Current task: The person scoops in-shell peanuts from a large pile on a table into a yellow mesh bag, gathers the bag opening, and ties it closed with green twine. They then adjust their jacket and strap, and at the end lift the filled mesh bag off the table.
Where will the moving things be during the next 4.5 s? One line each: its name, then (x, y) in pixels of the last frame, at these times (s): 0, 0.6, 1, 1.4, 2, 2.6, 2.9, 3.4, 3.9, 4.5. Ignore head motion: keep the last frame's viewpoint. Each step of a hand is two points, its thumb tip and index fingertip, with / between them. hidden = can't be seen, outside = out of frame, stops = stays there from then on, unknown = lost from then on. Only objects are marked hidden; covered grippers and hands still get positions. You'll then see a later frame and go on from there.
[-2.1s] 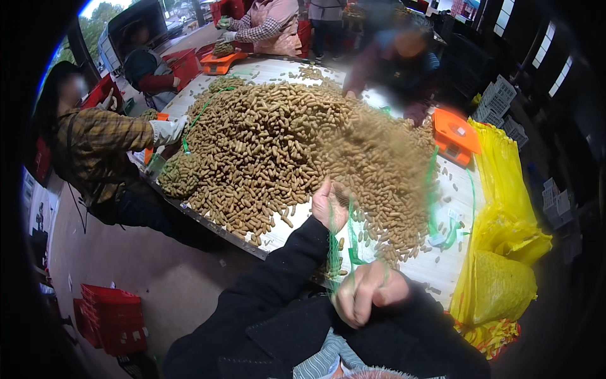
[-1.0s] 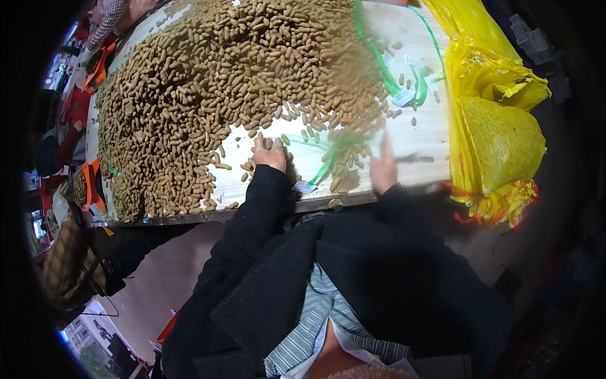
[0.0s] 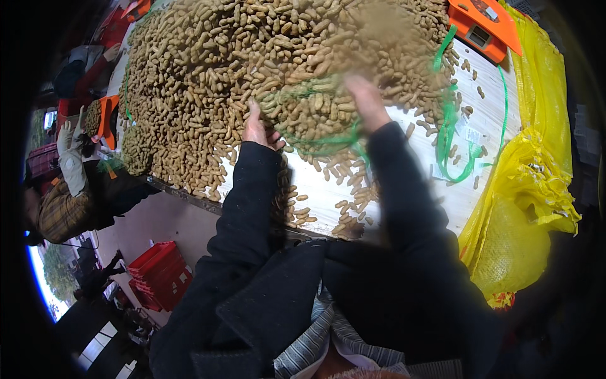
green mesh bag with white label: (312, 116) (336, 180) (290, 208) (274, 210) (301, 229) (84, 259) (113, 135) (84, 194) stops
green mesh bag with white label: (445, 142) (445, 142) (445, 142) (445, 142) (445, 142) (445, 142) (445, 142) (446, 137) (263, 175) (273, 184)
left hand: (251, 99)/(265, 120) (331, 126)/(346, 125) (308, 140)/(321, 116) (299, 139)/(301, 135) (313, 217)/(315, 213) (89, 126)/(97, 127) (101, 111)/(102, 114) (141, 134)/(139, 131) (281, 171)/(295, 172) (237, 162)/(254, 163)
right hand: (349, 71)/(345, 81) (355, 124)/(344, 120) (344, 145)/(329, 104) (337, 134)/(331, 134) (300, 212)/(304, 211) (394, 148)/(388, 151) (392, 162)/(393, 164) (441, 165)/(446, 158) (286, 198)/(287, 192) (341, 194)/(350, 193)

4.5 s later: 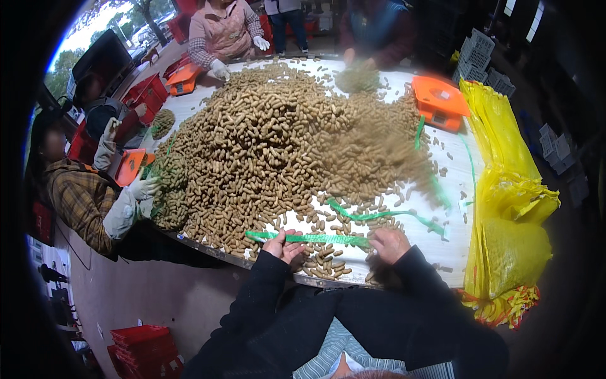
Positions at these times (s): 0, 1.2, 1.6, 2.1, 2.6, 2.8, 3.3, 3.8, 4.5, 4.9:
green mesh bag with white label: (317, 239) (313, 254) (314, 254) (336, 261) (342, 273) (341, 272) (344, 270) (344, 270) (350, 277) (347, 254)
left hand: (279, 229)/(292, 231) (316, 218)/(321, 225) (307, 200)/(311, 204) (340, 223)/(339, 222) (351, 233)/(352, 227) (350, 233)/(349, 229) (353, 235)/(352, 231) (351, 234)/(350, 230) (363, 249)/(363, 244) (337, 239)/(333, 239)
right hand: (370, 241)/(376, 240) (331, 256)/(337, 266) (330, 274)/(334, 281) (361, 243)/(352, 242) (366, 258)/(356, 258) (365, 258)/(355, 258) (367, 255)/(356, 255) (367, 255)/(357, 256) (354, 258)/(351, 260) (362, 248)/(359, 247)

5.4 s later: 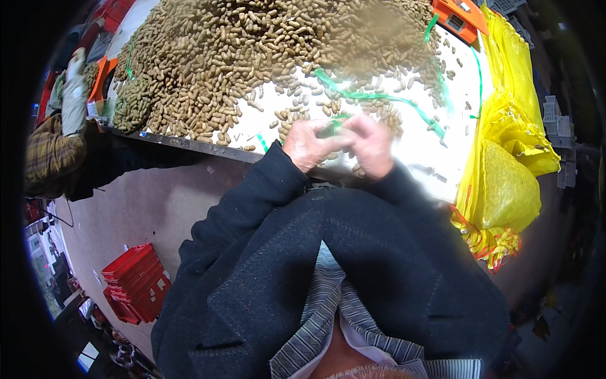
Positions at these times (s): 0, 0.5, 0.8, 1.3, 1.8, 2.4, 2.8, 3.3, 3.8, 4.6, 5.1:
green mesh bag with white label: (333, 128) (324, 147) (305, 143) (303, 141) (322, 123) (310, 131) (319, 122) (322, 121) (295, 107) (256, 92) (315, 61)
left hand: (350, 140)/(348, 135) (305, 116)/(311, 117) (275, 99)/(277, 112) (267, 104)/(278, 111) (314, 130)/(304, 132) (297, 95)/(302, 105) (267, 95)/(279, 109) (283, 108)/(290, 137) (262, 54)/(294, 65) (220, 91)/(203, 108) (277, 32)/(269, 55)
right hand: (339, 130)/(343, 133) (366, 119)/(363, 126) (329, 142)/(331, 136) (324, 152)/(328, 152) (355, 107)/(353, 113) (327, 135)/(323, 142) (351, 99)/(354, 113) (329, 92)/(317, 93) (303, 148)/(306, 165) (273, 113)/(282, 63) (363, 52)/(376, 46)

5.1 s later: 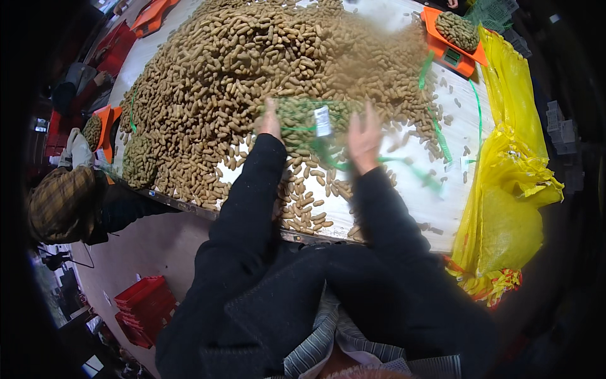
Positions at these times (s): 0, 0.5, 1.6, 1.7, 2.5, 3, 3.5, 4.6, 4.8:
green mesh bag with white label: (308, 125) (338, 123) (303, 120) (302, 120) (311, 118) (298, 138) (294, 150) (118, 187) (133, 188)
left hand: (268, 95)/(265, 115) (299, 102)/(306, 121) (270, 97)/(274, 103) (269, 97)/(273, 103) (286, 119)/(295, 84) (259, 124)/(256, 128) (269, 133)/(271, 123) (106, 138)/(110, 136) (126, 141)/(126, 139)
right hand: (355, 114)/(368, 102) (384, 88)/(392, 93) (318, 73)/(325, 85) (317, 72)/(323, 86) (319, 83)/(307, 72) (347, 92)/(347, 100) (319, 103)/(318, 112) (399, 151)/(396, 152) (386, 165)/(386, 163)

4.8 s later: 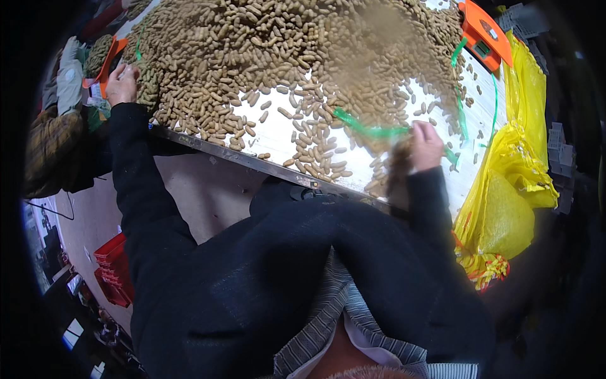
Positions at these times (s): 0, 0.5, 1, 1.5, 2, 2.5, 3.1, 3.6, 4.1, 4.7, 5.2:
green mesh bag with white label: (386, 132) (393, 127) (358, 127) (339, 129) (342, 138) (356, 143) (356, 140) (349, 135) (346, 139) (340, 137) (332, 131)
left hand: (132, 65)/(131, 64) (313, 115)/(316, 116) (324, 111)/(327, 113) (295, 82)/(301, 88) (335, 99)/(336, 98) (353, 124)/(354, 119) (343, 137)/(339, 136) (345, 149)/(342, 141) (334, 137)/(325, 139) (321, 128)/(319, 132) (305, 110)/(303, 123)
right hand: (414, 126)/(414, 124) (357, 123)/(357, 122) (338, 119)/(341, 116) (314, 154)/(315, 163) (364, 125)/(357, 117) (349, 147)/(343, 151) (355, 144)/(358, 152) (345, 145)/(354, 150) (370, 126)/(366, 129) (347, 130)/(347, 138) (332, 144)/(337, 129)

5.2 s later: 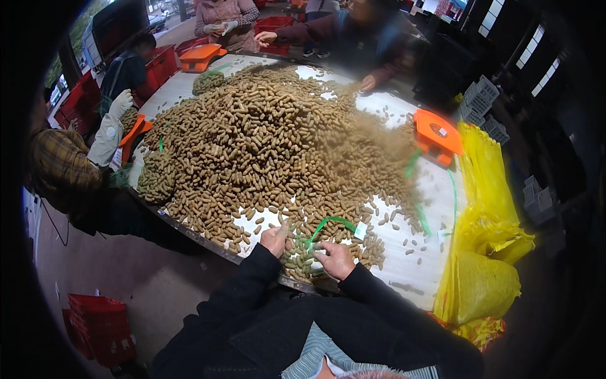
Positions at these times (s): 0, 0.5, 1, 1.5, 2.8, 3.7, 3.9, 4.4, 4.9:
green mesh bag with white label: (311, 242) (302, 249) (319, 262) (302, 242) (324, 271) (318, 189) (303, 182) (282, 184) (282, 178)
left hand: (290, 226)/(289, 237) (268, 214)/(274, 230) (298, 257)/(285, 290) (270, 168)/(295, 183) (288, 246)/(288, 260) (284, 160)/(289, 169) (269, 158)/(273, 169) (242, 156)/(247, 165) (252, 157)/(252, 168)
right hand: (311, 252)/(315, 240) (308, 253)/(312, 257) (325, 227)/(323, 233) (334, 304)/(330, 325) (363, 263)/(365, 263) (354, 163)/(344, 169) (339, 149)/(334, 156) (322, 163)/(315, 170) (305, 143)/(301, 153)

